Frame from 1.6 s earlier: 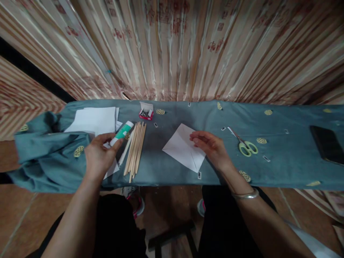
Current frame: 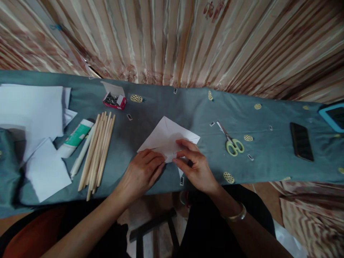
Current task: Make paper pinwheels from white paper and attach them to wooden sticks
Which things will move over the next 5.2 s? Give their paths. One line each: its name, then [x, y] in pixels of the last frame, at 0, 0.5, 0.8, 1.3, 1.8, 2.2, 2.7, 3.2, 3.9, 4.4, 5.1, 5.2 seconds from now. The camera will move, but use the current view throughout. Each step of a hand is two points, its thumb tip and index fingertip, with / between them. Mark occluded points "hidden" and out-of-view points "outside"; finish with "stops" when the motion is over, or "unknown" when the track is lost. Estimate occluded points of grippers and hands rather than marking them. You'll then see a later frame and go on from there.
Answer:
white paper pinwheel: [169, 145] [167, 142] [168, 141] [168, 141] [167, 140] [167, 141] [168, 144] [165, 156] [161, 153] stops
left hand: [164, 165]/[166, 163] [161, 164]/[167, 160] [161, 164]/[167, 159] [161, 162]/[167, 158] [161, 162]/[166, 158] [161, 163]/[166, 158] [161, 163]/[166, 158] [142, 153]/[150, 150] [165, 180]/[170, 175] [164, 179]/[169, 175] [158, 181]/[162, 175] [160, 182]/[166, 172]
right hand: [174, 159]/[174, 161] [173, 156]/[175, 157] [174, 156]/[175, 157] [175, 155]/[174, 157] [178, 154]/[170, 149] [177, 153]/[168, 148] [185, 146]/[175, 139] [191, 156]/[187, 151] [174, 162]/[160, 153] [173, 158]/[159, 152] [175, 170]/[173, 170] [172, 166]/[170, 167]

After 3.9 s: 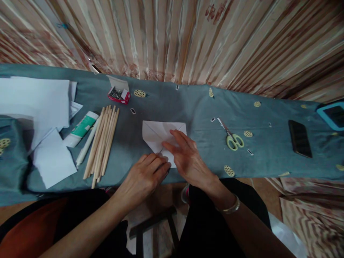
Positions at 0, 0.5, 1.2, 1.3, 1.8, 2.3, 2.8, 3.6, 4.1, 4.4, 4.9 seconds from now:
left hand: [167, 170]/[172, 166] [167, 170]/[171, 166] [160, 172]/[165, 166] [162, 172]/[168, 162] [160, 172]/[168, 163] [160, 173]/[167, 163] [160, 171]/[168, 162] [161, 169]/[167, 162] [158, 169]/[165, 163] [145, 153]/[153, 150] [166, 170]/[169, 164]
right hand: [176, 154]/[162, 145] [175, 150]/[161, 144] [177, 161]/[175, 161] [174, 158]/[172, 158] [168, 154]/[168, 149] [167, 154]/[167, 149] [167, 154]/[166, 150] [166, 154]/[153, 150] [187, 138]/[178, 126] [191, 148]/[184, 141] [188, 159]/[175, 154]

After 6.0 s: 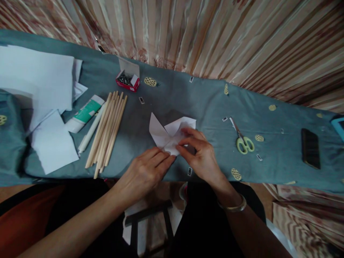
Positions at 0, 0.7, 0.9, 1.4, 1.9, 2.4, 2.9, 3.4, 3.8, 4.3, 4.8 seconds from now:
white paper pinwheel: [171, 139] [172, 139] [171, 139] [171, 139] [171, 138] [170, 138] [170, 138] [178, 139] [180, 148] [179, 145] [179, 144]
left hand: [168, 166]/[176, 158] [168, 165]/[176, 159] [169, 164]/[176, 159] [170, 164]/[177, 159] [171, 164]/[177, 160] [170, 164]/[175, 160] [171, 164]/[175, 160] [161, 157]/[167, 154] [164, 156]/[169, 150] [173, 173]/[177, 168] [173, 169]/[175, 168]
right hand: [179, 146]/[177, 147] [179, 146]/[177, 147] [179, 146]/[177, 147] [180, 147]/[176, 146] [179, 147]/[171, 141] [178, 151]/[167, 142] [177, 150]/[166, 142] [198, 132]/[197, 119] [200, 153]/[198, 145] [209, 158]/[198, 151] [205, 162]/[198, 156]

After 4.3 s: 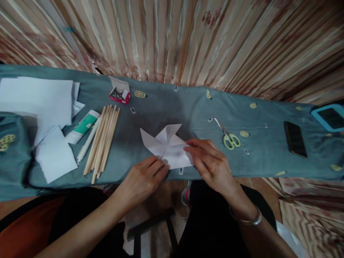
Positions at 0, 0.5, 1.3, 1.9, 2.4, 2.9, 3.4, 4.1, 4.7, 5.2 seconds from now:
left hand: [164, 173]/[169, 168] [163, 168]/[165, 168] [165, 174]/[170, 169] [168, 174]/[179, 166] [169, 172]/[179, 165] [169, 171]/[179, 164] [169, 172]/[177, 163] [169, 172]/[177, 163] [170, 170]/[176, 164] [173, 172]/[171, 155]
right hand: [194, 155]/[184, 150] [193, 160]/[185, 155] [173, 150]/[168, 151] [172, 150]/[169, 149] [173, 149]/[172, 150] [173, 149]/[172, 151] [173, 149]/[171, 150] [173, 148]/[167, 149] [171, 153]/[161, 152] [180, 152]/[166, 148]

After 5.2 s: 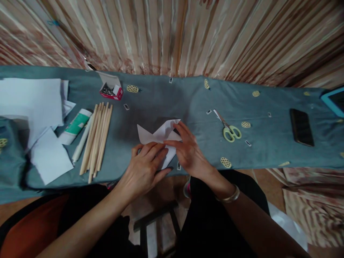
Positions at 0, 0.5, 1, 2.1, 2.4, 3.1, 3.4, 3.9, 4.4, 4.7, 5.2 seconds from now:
white paper pinwheel: [162, 141] [164, 142] [163, 141] [164, 140] [163, 142] [168, 138] [162, 139] [157, 143] [157, 143] [157, 138] [152, 149]
left hand: [170, 168]/[168, 151] [170, 167]/[168, 151] [170, 166]/[169, 151] [169, 167]/[167, 151] [169, 166]/[168, 152] [148, 149]/[121, 118] [160, 146]/[159, 139] [160, 145]/[157, 136] [159, 142]/[154, 132] [157, 141]/[152, 134] [151, 153]/[148, 146]
right hand: [177, 148]/[162, 144] [174, 148]/[163, 148] [175, 147]/[162, 145] [168, 139]/[175, 121] [167, 143]/[174, 120] [170, 138]/[183, 114] [166, 139]/[181, 110] [162, 143]/[176, 110] [159, 145]/[175, 111] [173, 137]/[180, 111] [153, 156]/[161, 126]

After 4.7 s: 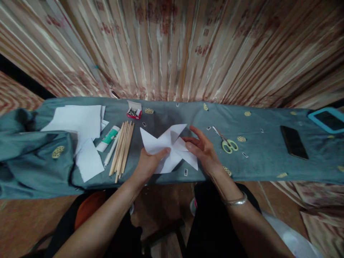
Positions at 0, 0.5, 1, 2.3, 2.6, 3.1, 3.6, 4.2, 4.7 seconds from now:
white paper pinwheel: [170, 147] [168, 154] [151, 152] [51, 122] [65, 121] [129, 128] [139, 124] [161, 131] [169, 139]
small metal thumbtack: hidden hidden hidden hidden [139, 109] [173, 138] [170, 140] [178, 138] [172, 142]
left hand: [171, 148]/[166, 144] [167, 157]/[164, 153] [150, 152]/[145, 146] [59, 124]/[43, 115] [71, 124]/[57, 116] [130, 128]/[124, 126] [142, 124]/[137, 121] [162, 131]/[156, 128] [172, 139]/[167, 136]
right hand: [184, 144]/[187, 127] [171, 156]/[174, 137] [164, 145]/[164, 135] [132, 111]/[128, 113] [140, 108]/[141, 110] [173, 134]/[175, 135] [170, 144]/[170, 141] [183, 140]/[181, 141] [175, 144]/[173, 145]

